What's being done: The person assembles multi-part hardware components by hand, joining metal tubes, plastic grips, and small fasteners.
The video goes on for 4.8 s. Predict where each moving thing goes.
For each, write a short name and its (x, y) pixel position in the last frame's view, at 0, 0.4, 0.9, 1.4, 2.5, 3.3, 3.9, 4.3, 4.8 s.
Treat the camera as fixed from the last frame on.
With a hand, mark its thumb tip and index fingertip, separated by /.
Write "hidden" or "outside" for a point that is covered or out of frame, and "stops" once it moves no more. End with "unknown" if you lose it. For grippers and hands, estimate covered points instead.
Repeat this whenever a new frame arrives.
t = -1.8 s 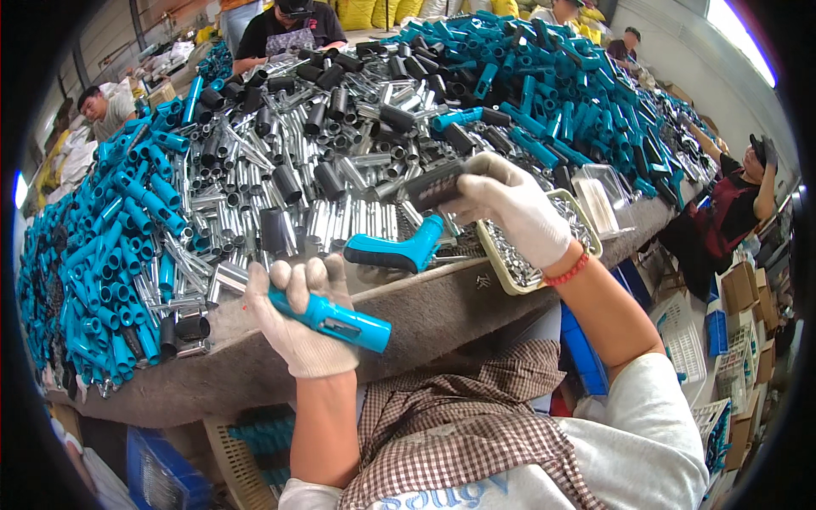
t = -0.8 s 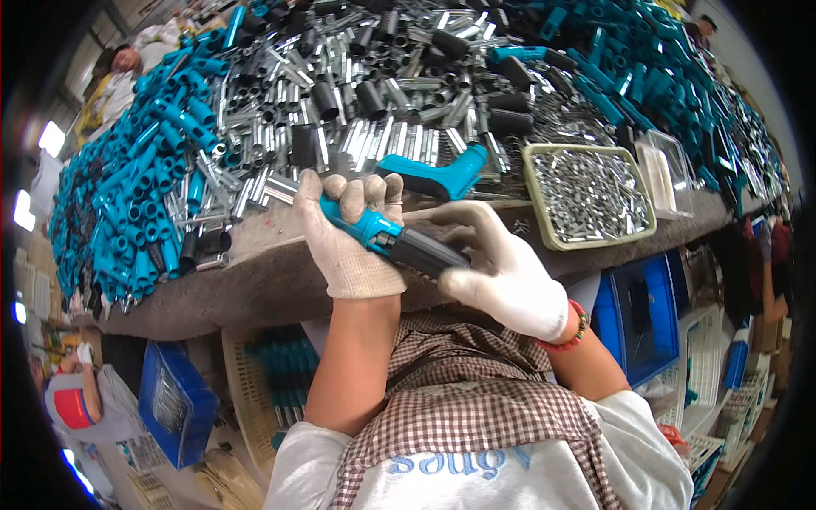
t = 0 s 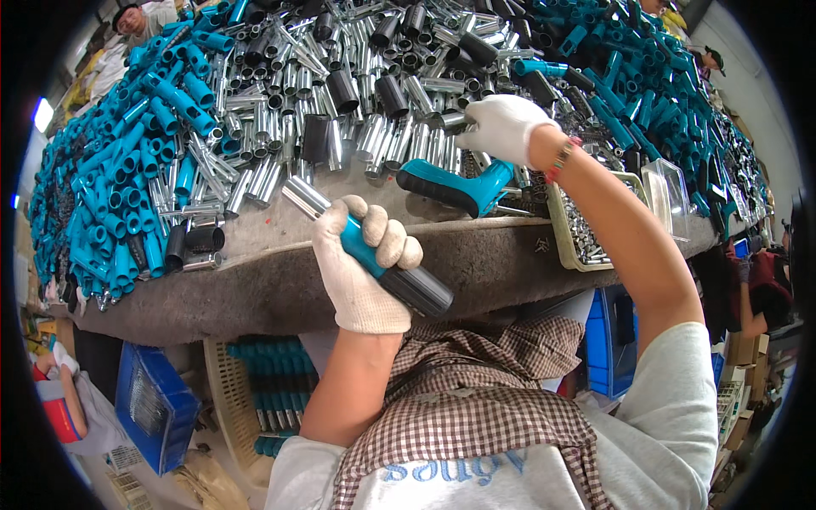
teal barrel with steel tube: (358, 242) (312, 236) (326, 234) (300, 249) (339, 234) (399, 206) (375, 195) (369, 204) (331, 265)
black ribbed grip sleeve: (416, 288) (362, 257) (383, 239) (349, 256) (394, 256) (481, 291) (449, 254) (444, 259) (424, 293)
teal and black pistol-grip handle: (460, 187) (460, 187) (460, 187) (455, 154) (489, 286) (502, 358) (505, 340) (505, 340) (516, 342)
metal coil spring: hidden (469, 120) (438, 250) (411, 270) hidden hidden hidden hidden hidden
left hand: (334, 198)/(354, 205) (270, 204)/(301, 205) (274, 218)/(306, 210) (252, 232)/(282, 227) (287, 207)/(317, 205) (326, 162)/(348, 196) (336, 124)/(352, 169) (327, 136)/(350, 174) (267, 195)/(300, 246)
right hand: (463, 138)/(476, 127) (483, 117)/(474, 98) (447, 265)/(447, 231) (434, 155)/(407, 101) (482, 316)/(490, 259) (525, 311)/(440, 289) (529, 298)/(452, 267) (514, 318)/(462, 264) (514, 321)/(475, 295)

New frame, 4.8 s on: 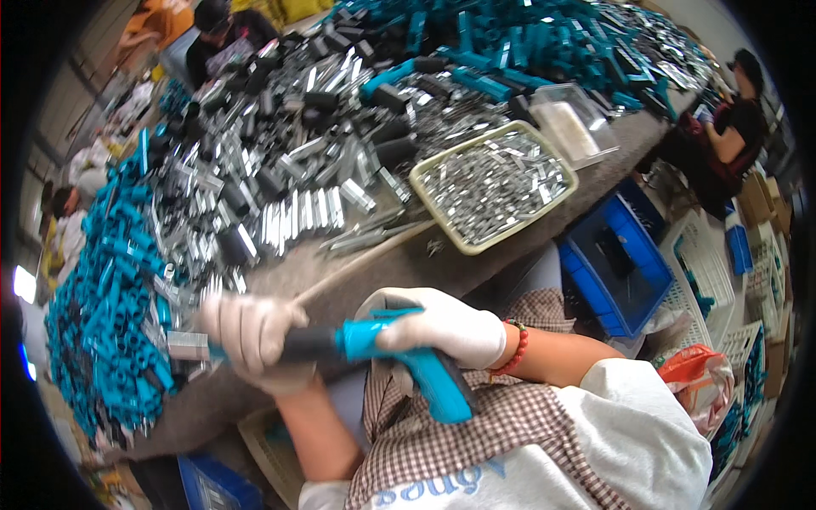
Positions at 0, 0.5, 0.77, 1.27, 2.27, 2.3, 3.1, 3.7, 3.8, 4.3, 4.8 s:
teal barrel with steel tube: (245, 347) (312, 397) (322, 398) (356, 407) (323, 407) (311, 397) (206, 307) (380, 370) (379, 373) (386, 371) (383, 386)
black ribbed grip sleeve: (306, 344) (312, 373) (324, 379) (387, 390) (345, 394) (340, 385) (276, 321) hidden hidden hidden hidden
teal and black pistol-grip handle: (414, 354) (357, 303) (339, 313) (451, 335) (401, 362) (398, 355) (391, 318) (303, 407) (305, 410) (308, 409) (299, 416)
stepped steel nozzle: hidden hidden hidden hidden hidden hidden hidden hidden hidden (440, 272) (428, 328)
left hand: (188, 318)/(218, 343) (351, 389)/(333, 363) (353, 374)/(330, 353) (389, 397)/(374, 370) (357, 410)/(345, 379) (342, 400)/(333, 372) (179, 325)/(163, 284) (412, 383)/(386, 343) (411, 383)/(386, 345) (413, 380)/(394, 333) (412, 393)/(395, 349)
right hand: (385, 341)/(363, 328) (399, 342)/(332, 264) (376, 267)/(343, 245) (372, 235)/(329, 229) (407, 403)/(366, 339) (403, 387)/(370, 336) (402, 384)/(357, 292) (492, 125)/(505, 110) (492, 119)/(502, 108) (456, 266)/(422, 253) (444, 339)/(416, 318)

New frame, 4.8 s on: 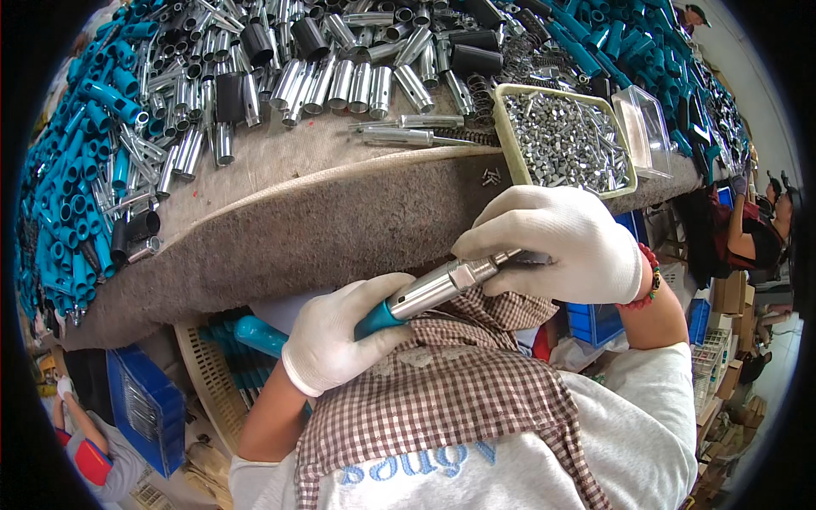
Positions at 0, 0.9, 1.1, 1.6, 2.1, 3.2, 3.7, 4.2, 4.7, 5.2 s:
teal barrel with steel tube: (377, 320) (365, 333) (361, 338) (355, 343) (357, 337) (329, 262) (339, 261) (367, 300) (372, 320) (372, 326)
teal and black pistol-grip handle: (261, 337) (234, 348) (226, 348) (221, 356) (210, 345) (246, 325) (253, 321) (258, 323) (247, 337) (238, 343)
stepped steel nozzle: (481, 269) (466, 297) (455, 308) (444, 319) (450, 321) (549, 55) hidden hidden hidden hidden
stepped steel nozzle: hidden hidden hidden hidden hidden hidden (507, 16) (473, 238) (466, 273) (467, 284)
left hand: (410, 337)/(406, 277) (389, 350)/(390, 302) (384, 351)/(380, 308) (378, 351)/(368, 322) (371, 346)/(366, 321) (356, 240)/(348, 243) (374, 250)/(359, 239) (409, 303)/(395, 270) (404, 325)/(391, 292) (395, 333)/(385, 301)
right hand: (492, 288)/(475, 252) (459, 328)/(464, 284) (457, 340)/(461, 297) (439, 346)/(449, 308) (444, 346)/(454, 320) (555, 54)/(558, 60) (512, 29)/(516, 22) (488, 250)/(469, 213) (472, 299)/(468, 258) (468, 319)/(475, 277)

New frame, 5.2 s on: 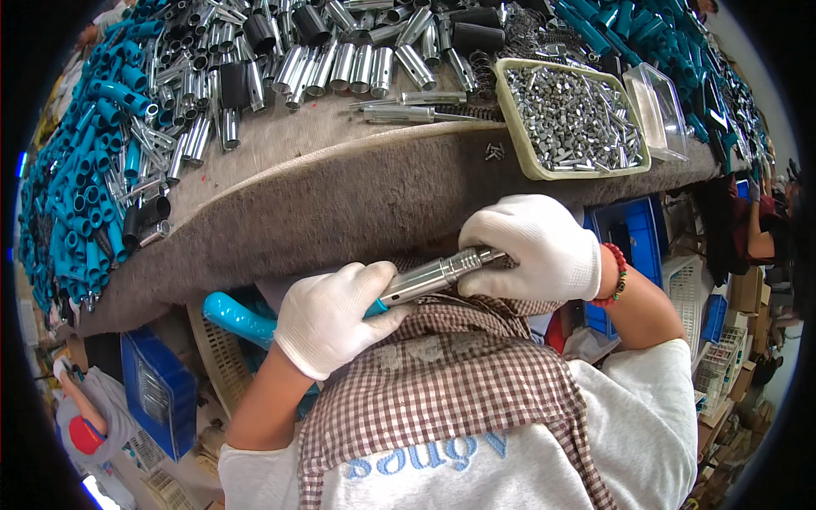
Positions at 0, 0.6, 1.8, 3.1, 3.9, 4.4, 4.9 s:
teal barrel with steel tube: (374, 305) (369, 310) (368, 317) (381, 321) hidden hidden hidden
teal and black pistol-grip handle: (240, 320) (234, 326) (233, 317) (253, 320) (474, 255) (486, 279) (482, 280)
stepped steel nozzle: (468, 261) (455, 279) (452, 304) (435, 308) hidden hidden hidden
left hand: (397, 314)/(387, 279) (396, 319)/(381, 292) (386, 328)/(378, 302) (405, 322)/(392, 302) (388, 217)/(408, 205) (400, 214)/(424, 210) (405, 221)/(428, 219)
right hand: (467, 297)/(477, 255) (454, 300)/(458, 267) (445, 315)/(473, 317) (434, 315)/(455, 299) (469, 280)/(475, 232) (471, 267)/(475, 255) (467, 265)/(469, 255)

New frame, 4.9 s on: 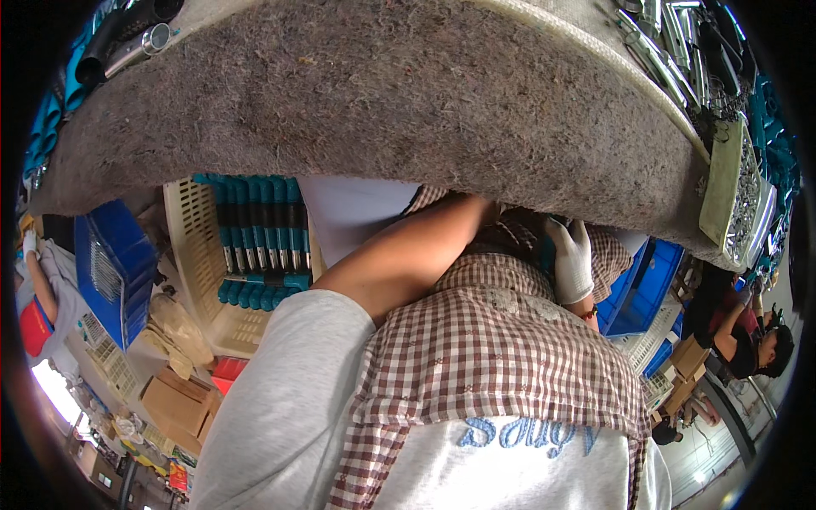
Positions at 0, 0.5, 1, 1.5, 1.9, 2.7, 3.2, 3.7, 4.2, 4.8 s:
teal barrel with steel tube: hidden hidden hidden hidden (445, 205) (266, 260) (266, 260) (263, 268) (262, 277) (253, 328)
black ribbed grip sleeve: hidden hidden hidden hidden (558, 234) (298, 257) (292, 256) hidden hidden (285, 343)
teal and black pistol-grip handle: (553, 245) hidden hidden hidden (653, 294) (325, 257) hidden hidden hidden hidden
stepped steel nozzle: hidden hidden hidden hidden (239, 223) (227, 267) (227, 264) (226, 272) (226, 278) (212, 325)
left hand: (521, 146)/(536, 155) (518, 176)/(528, 176) (511, 198)/(517, 186) (483, 191)/(480, 172) (561, 367)/(611, 233) (287, 246)/(272, 261) (320, 221)/(312, 214) (314, 224)/(314, 212) (315, 264)/(307, 246) (119, 92)/(110, 62)
right hand: (547, 223)/(549, 211) (490, 197)/(489, 180) (467, 200)/(464, 183) (521, 231)/(522, 209) (634, 361)/(612, 260) (541, 239)/(531, 216) (503, 246)/(501, 221) (504, 247)/(506, 221) (491, 245)/(493, 218) (487, 241)/(488, 213)

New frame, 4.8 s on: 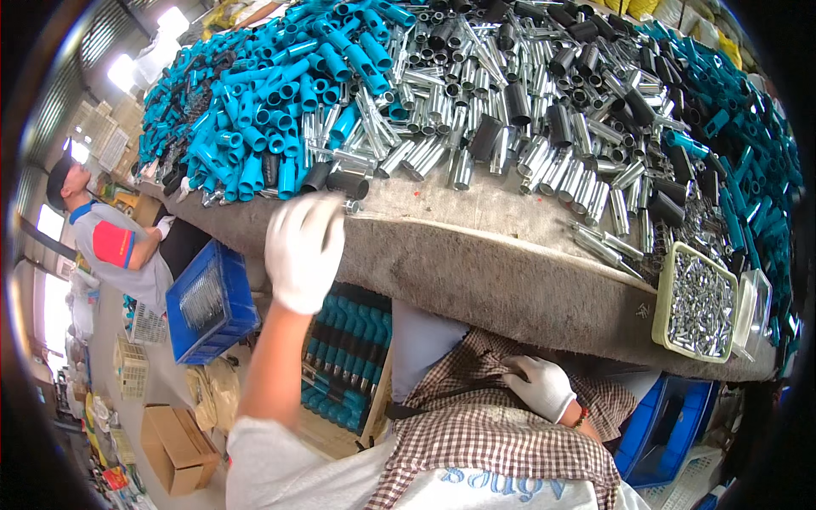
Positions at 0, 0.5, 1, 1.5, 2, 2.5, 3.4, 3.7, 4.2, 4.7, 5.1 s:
slotted steel tube: hidden hidden (606, 297) (610, 300) (625, 305) (604, 324) (579, 391) (526, 394) (482, 350) (481, 350) (475, 349)
steel plunger rod: hidden hidden hidden (365, 142) (592, 206) (578, 306) (560, 364) hidden hidden hidden hidden
left hand: (328, 221)/(329, 203) (349, 154)/(345, 141) (503, 239)/(495, 207) (383, 149)/(377, 138) (609, 233)/(592, 188) (578, 338)/(623, 276) (574, 387)/(584, 344) (522, 413)/(542, 369) (488, 346)/(486, 348) stops
right hand: (506, 379)/(511, 363) (548, 387)/(548, 368) (578, 329)/(569, 300) (592, 327)/(583, 311) (606, 334)/(601, 314) (614, 355)/(629, 318) (567, 415)/(586, 382) (544, 402)/(534, 407) (617, 316)/(627, 312) (626, 217)/(627, 214) (661, 408)/(668, 392)

